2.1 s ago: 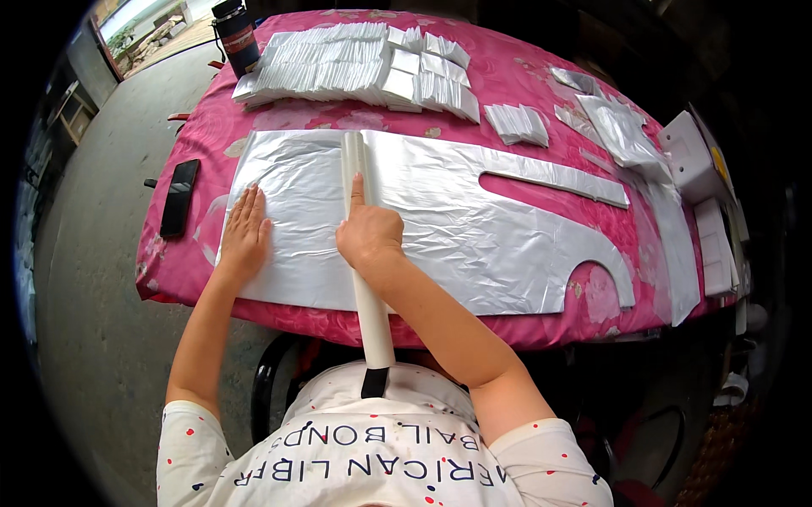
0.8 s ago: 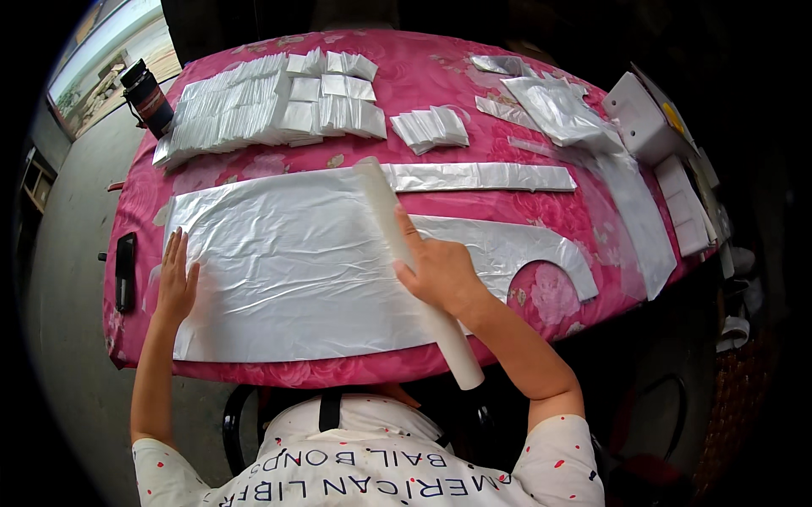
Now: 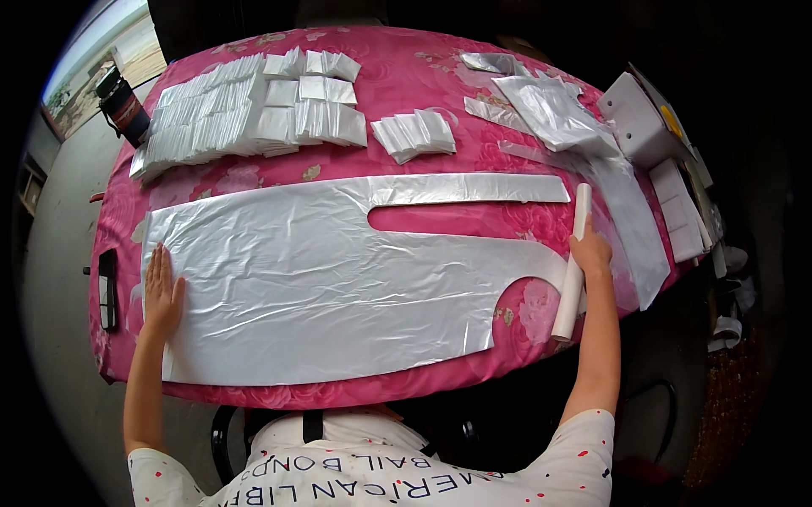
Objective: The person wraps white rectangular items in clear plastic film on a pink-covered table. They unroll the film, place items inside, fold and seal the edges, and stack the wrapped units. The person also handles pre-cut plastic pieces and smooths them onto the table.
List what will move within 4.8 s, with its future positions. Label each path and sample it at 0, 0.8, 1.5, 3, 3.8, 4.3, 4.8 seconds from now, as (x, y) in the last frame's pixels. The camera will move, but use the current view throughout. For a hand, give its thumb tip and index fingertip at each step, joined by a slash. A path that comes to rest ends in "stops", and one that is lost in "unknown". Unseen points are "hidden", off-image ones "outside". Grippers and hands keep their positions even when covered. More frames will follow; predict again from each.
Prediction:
white plastic pipe roller: (576, 264) (362, 321) (372, 315) (364, 316) (358, 312) stops
thin translucent plastic apron: (336, 279) (336, 279) (328, 278) (274, 289) (283, 281) (279, 280) (266, 272)
left hand: (178, 280)/(163, 249) (383, 354)/(366, 288) (395, 351)/(387, 295) (312, 322)/(319, 283) (352, 332)/(346, 287) (354, 333)/(348, 288) (370, 323)/(359, 283)
right hand: (569, 236)/(589, 210) (430, 284)/(441, 251) (561, 280)/(565, 278) (381, 420)/(399, 405) (373, 186)/(360, 208) (557, 143)/(547, 125) (173, 304)/(171, 277)

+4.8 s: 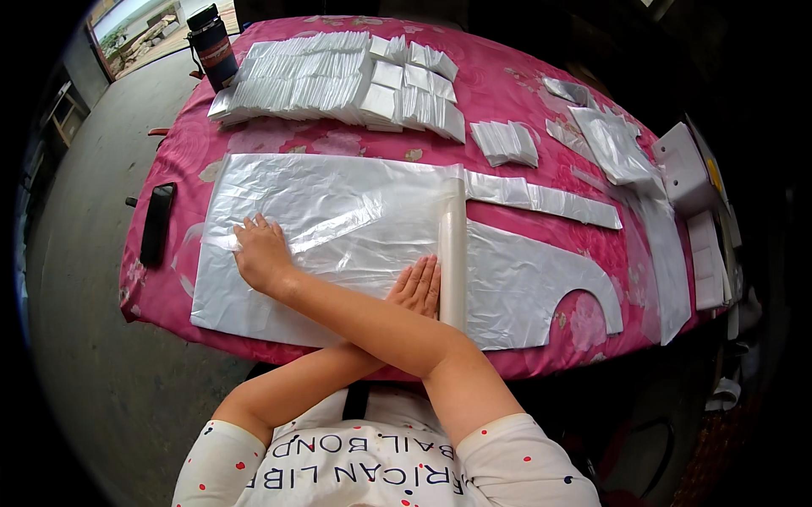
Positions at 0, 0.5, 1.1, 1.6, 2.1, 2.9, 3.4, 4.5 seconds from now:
white plastic pipe roller: (453, 279) (445, 284) (322, 269) (213, 275) (226, 270) (322, 317) (319, 333) (361, 307)
thin translucent plastic apron: (332, 241) (318, 248) (279, 254) (220, 256) (250, 237) (336, 289) (331, 309) (390, 267)
left hand: (437, 306)/(435, 266) (413, 179)/(428, 186) (223, 209)/(244, 198) (207, 354)/(199, 329) (224, 387)/(281, 351) (291, 364)/(315, 375) (297, 391)/(314, 386) (350, 327)/(351, 286)
right hand: (235, 251)/(237, 224) (463, 293)/(462, 263) (271, 414)/(238, 376) (217, 280)/(204, 249) (212, 226)/(223, 209) (383, 223)/(396, 212) (374, 229)/(376, 236) (434, 186)/(434, 190)

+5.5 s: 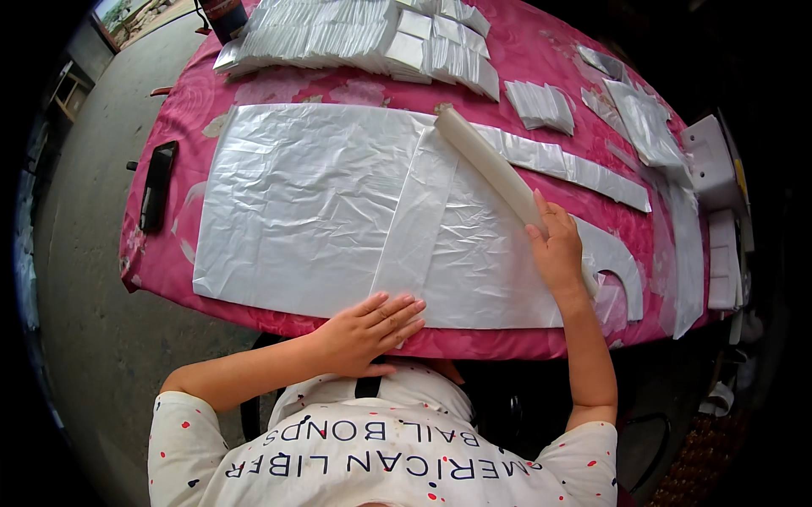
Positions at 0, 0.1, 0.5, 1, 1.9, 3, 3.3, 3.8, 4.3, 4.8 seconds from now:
white plastic pipe roller: (520, 196) (528, 205) (416, 248) (412, 150) (415, 156) stops
thin translucent plastic apron: (414, 228) (414, 227) (408, 221) (404, 247) (411, 256) (415, 220) (413, 264) (416, 246) (414, 235) (422, 236)
left hand: (395, 370)/(421, 318) (393, 366)/(422, 319) (403, 352)/(428, 327) (383, 354)/(409, 331) (391, 302)/(392, 240) (390, 256)/(405, 231) (389, 310)/(412, 282) (392, 276)/(393, 228) (392, 249)/(386, 196) (436, 282)/(416, 207)
right hand: (527, 235)/(532, 197) (536, 238)/(541, 200) (453, 259)/(429, 234) (442, 205)/(418, 178) (429, 265)/(419, 254) (443, 237)/(420, 213) (430, 286)/(417, 273) (437, 267)/(432, 261) (427, 238)/(439, 257) (429, 239)/(441, 255)

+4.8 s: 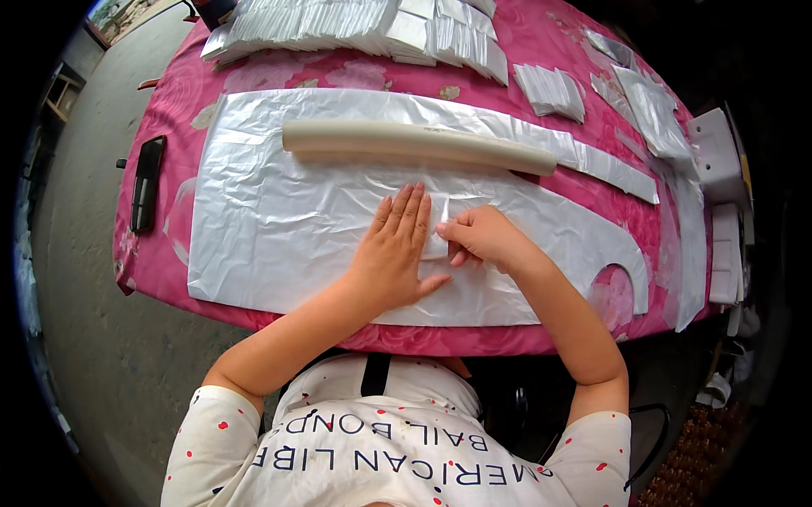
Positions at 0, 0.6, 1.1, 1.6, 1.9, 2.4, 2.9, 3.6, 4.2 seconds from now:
thin translucent plastic apron: (429, 228) (434, 229) (412, 223) (326, 386) (361, 355) (572, 94) (562, 102) hidden hidden
small stack of folded plastic aprons: (549, 91) (549, 91) (549, 91) (549, 91) (549, 91) (549, 91) (542, 95) (532, 81) (485, 221)
left hand: (443, 276)/(423, 197) (458, 279)/(431, 195) (389, 290)/(388, 243) (312, 362)/(321, 367) (346, 376)/(343, 365) (363, 352)/(369, 329) (486, 139)/(482, 136) (538, 75)/(528, 87) (494, 269)/(462, 166)
right hand: (436, 231)/(449, 248) (437, 239)/(449, 248) (405, 242)/(411, 191) (290, 371)/(279, 327) (368, 344)/(363, 340) (579, 94)/(579, 94) (569, 93)/(580, 102) (522, 88)/(530, 85) (472, 257)/(512, 184)

